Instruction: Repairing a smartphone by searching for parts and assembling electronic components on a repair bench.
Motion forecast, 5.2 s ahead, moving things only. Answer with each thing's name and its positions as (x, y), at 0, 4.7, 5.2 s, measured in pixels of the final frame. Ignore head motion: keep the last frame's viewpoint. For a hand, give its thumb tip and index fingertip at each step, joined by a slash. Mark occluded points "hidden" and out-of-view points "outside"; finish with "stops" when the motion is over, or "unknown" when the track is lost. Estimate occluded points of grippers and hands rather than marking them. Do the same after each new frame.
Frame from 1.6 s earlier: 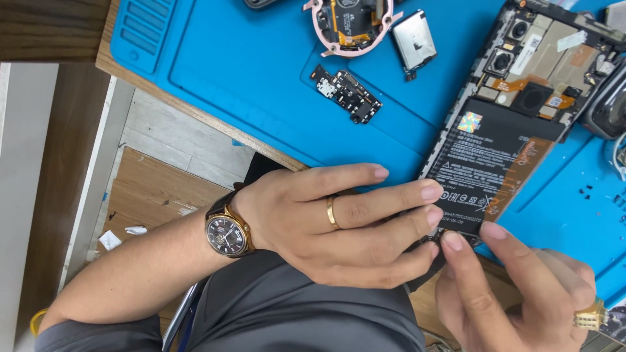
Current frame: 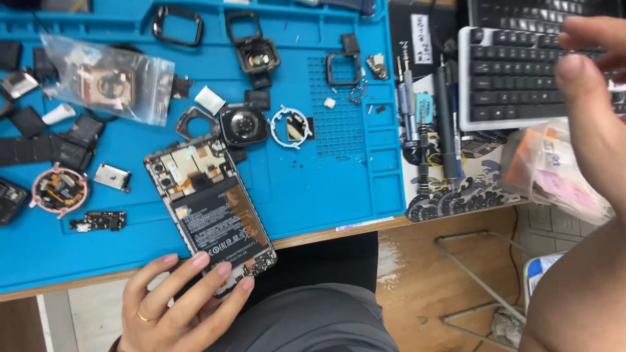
opened smartphone with exposed battery: (210, 215) hidden (225, 221)
right hand: (566, 49)/(567, 18) outside unknown

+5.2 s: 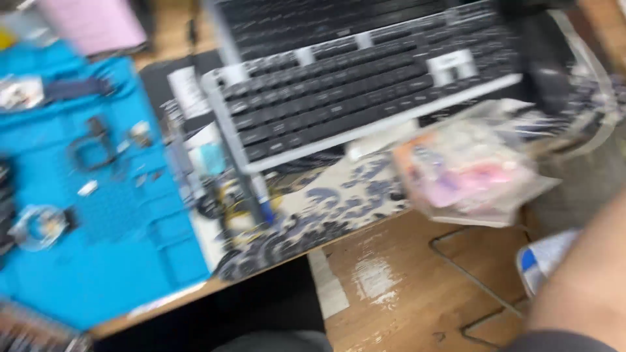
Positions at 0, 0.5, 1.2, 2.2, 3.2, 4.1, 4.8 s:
clear plastic parts box with hinged lid: hidden hidden outside outside outside outside (195, 350)
left hand: outside outside outside outside outside outside outside/(140, 342)

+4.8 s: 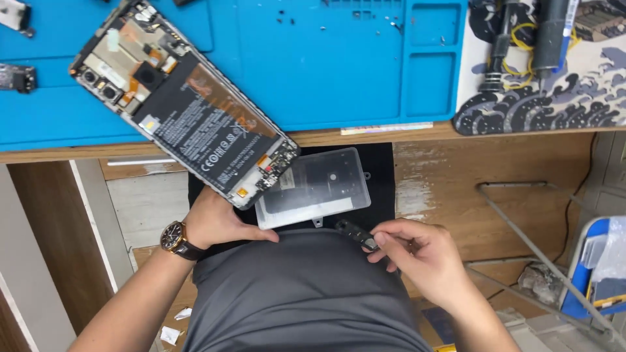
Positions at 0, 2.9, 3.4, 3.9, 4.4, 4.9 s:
black phone speaker module: (357, 235) hidden hidden (343, 101) stops
left hand: (272, 241)/(258, 161) outside (205, 267)/(198, 246) (112, 227)/(122, 213) (225, 207)/(212, 203) (213, 196)/(239, 187)

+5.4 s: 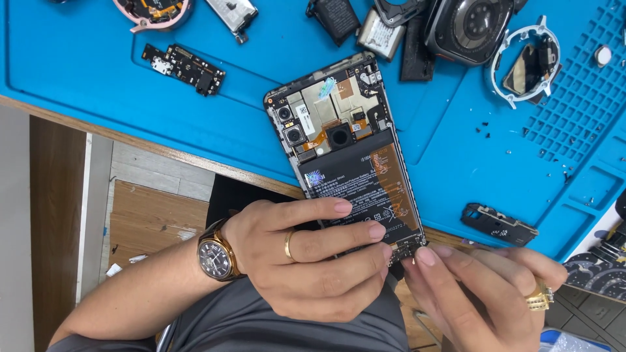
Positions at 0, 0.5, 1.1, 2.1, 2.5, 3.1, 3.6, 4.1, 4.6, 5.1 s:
left hand: (369, 291)/(387, 271) (405, 314)/(394, 279) (409, 261)/(419, 250) (412, 235)/(407, 249) (408, 246)/(406, 249) (374, 256)/(393, 241) (366, 258)/(389, 247) (374, 260)/(390, 247) (375, 264)/(390, 249) (379, 260)/(393, 247)
right hand: (410, 258)/(423, 251) (420, 269)/(437, 252) (413, 256)/(422, 252) (407, 256)/(417, 249) (403, 260)/(411, 248) (411, 260)/(413, 248) (405, 262)/(411, 245) (408, 262)/(411, 250) (409, 274)/(406, 264) (410, 276)/(406, 265)

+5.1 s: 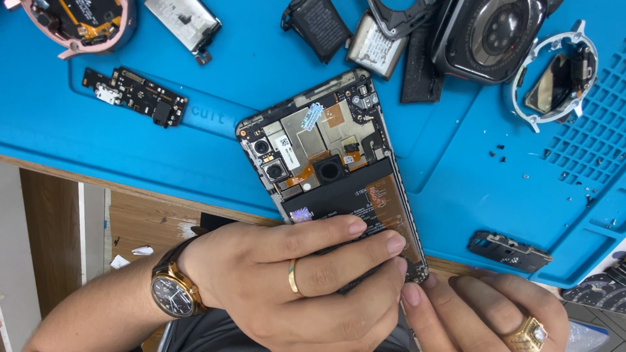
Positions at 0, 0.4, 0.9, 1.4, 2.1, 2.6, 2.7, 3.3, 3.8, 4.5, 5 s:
opened smartphone with exposed battery: (333, 189) (334, 188) (333, 189) (334, 189) (339, 195) (349, 200) (348, 200) (335, 202) (334, 200) (331, 199) (326, 201)
left hand: (381, 318)/(397, 289) (377, 325)/(390, 293) (378, 326)/(393, 292) (382, 311)/(387, 287) (404, 275)/(401, 268) (392, 317)/(401, 289) (384, 336)/(400, 295) (394, 343)/(399, 300) (404, 307)/(401, 289) (391, 313)/(402, 284) (384, 309)/(400, 283)
right hand: (415, 298)/(411, 288) (420, 292)/(411, 282) (411, 295)/(409, 279) (423, 291)/(413, 283) (430, 318)/(432, 285) (549, 341)/(518, 288) (542, 337)/(509, 281) (522, 318)/(486, 270) (522, 319)/(473, 274) (434, 340)/(435, 281) (431, 317)/(426, 286)

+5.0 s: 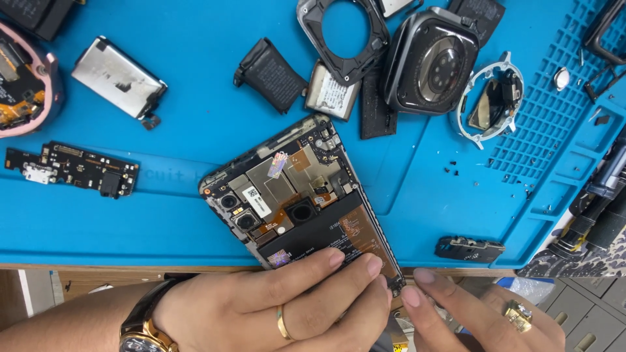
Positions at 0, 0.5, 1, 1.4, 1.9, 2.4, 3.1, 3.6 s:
left hand: (377, 321)/(389, 294) (379, 305)/(388, 291) (373, 319)/(391, 297) (376, 317)/(389, 296) (377, 314)/(392, 295) (376, 321)/(391, 292) (374, 317)/(386, 287) (385, 329)/(387, 308)
right hand: (417, 311)/(408, 284) (422, 318)/(407, 288) (408, 342)/(402, 295) (412, 329)/(404, 291) (410, 333)/(400, 292) (406, 335)/(403, 288) (408, 318)/(400, 293) (401, 305)/(396, 286)

